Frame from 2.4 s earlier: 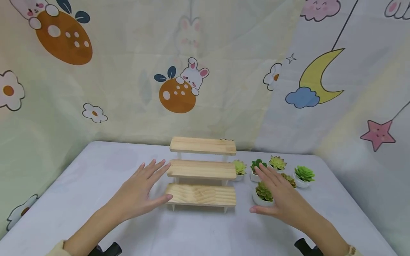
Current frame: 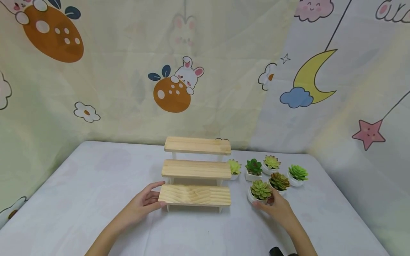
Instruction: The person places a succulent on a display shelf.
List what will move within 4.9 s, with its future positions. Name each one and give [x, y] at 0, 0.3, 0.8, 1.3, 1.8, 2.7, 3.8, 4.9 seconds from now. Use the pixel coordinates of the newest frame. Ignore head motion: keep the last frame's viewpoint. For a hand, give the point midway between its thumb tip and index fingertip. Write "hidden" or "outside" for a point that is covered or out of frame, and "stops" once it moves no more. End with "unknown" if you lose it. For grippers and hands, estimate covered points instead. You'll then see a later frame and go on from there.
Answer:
olive-green succulent in round white pot: [259, 193] [260, 193] [260, 192] [259, 190] [243, 191] [198, 193] [186, 189] [186, 189]
right hand: [263, 195] [263, 195] [262, 196] [260, 196] [242, 196] [198, 198] [188, 193] [262, 175]

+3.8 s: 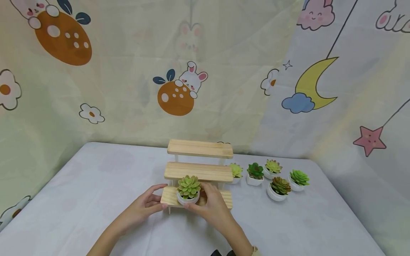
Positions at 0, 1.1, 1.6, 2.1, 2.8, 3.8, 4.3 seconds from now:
reddish-brown succulent in round white pot: [279, 188] [279, 188] [279, 188] [279, 189] [279, 188] [279, 189] [281, 180]
right hand: [191, 195] [264, 178] [286, 181] [287, 189] [283, 192] [282, 190] [284, 184]

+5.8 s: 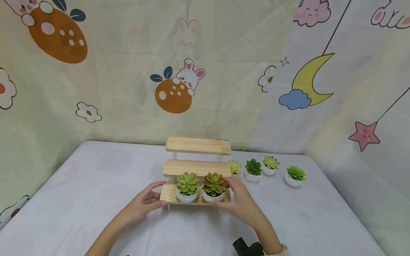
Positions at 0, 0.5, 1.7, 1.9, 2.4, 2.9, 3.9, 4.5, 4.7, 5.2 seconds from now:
right hand: [215, 191] [211, 192] [213, 190] [213, 190] [216, 191] [224, 190] [260, 175] [259, 175] stops

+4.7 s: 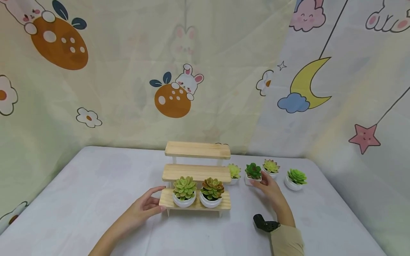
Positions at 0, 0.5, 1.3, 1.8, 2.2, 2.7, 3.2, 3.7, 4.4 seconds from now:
dark green succulent in square white pot: [253, 174] [251, 173] [251, 174] [252, 173] [254, 169] [253, 162] [246, 156] [222, 160] [209, 163]
right hand: [259, 177] [257, 177] [256, 178] [258, 176] [260, 173] [259, 165] [252, 161] [227, 163] [216, 165]

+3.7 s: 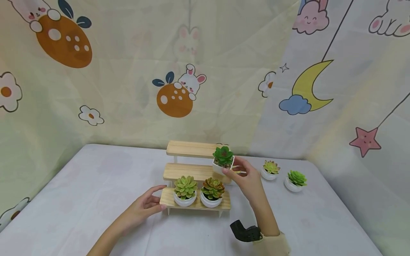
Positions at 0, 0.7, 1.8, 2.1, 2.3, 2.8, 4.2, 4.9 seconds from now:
dark green succulent in square white pot: [223, 160] [210, 162] [199, 163] [193, 161] [190, 161] stops
right hand: [228, 163] [217, 165] [204, 164] [198, 162] [196, 162] [193, 162] [244, 157] [246, 171]

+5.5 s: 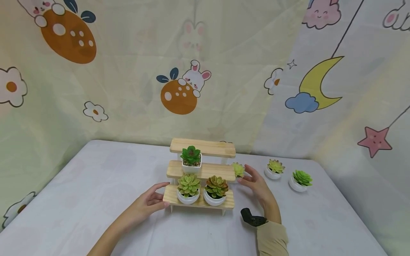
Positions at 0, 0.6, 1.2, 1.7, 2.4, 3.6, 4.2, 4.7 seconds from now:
pale yellow-green succulent in white pot: [238, 172] [238, 172] [238, 174] [238, 174] [241, 172] [248, 159] [232, 158] [217, 160]
right hand: [243, 172] [241, 173] [240, 175] [240, 176] [245, 173] [255, 161] [238, 160] [223, 161]

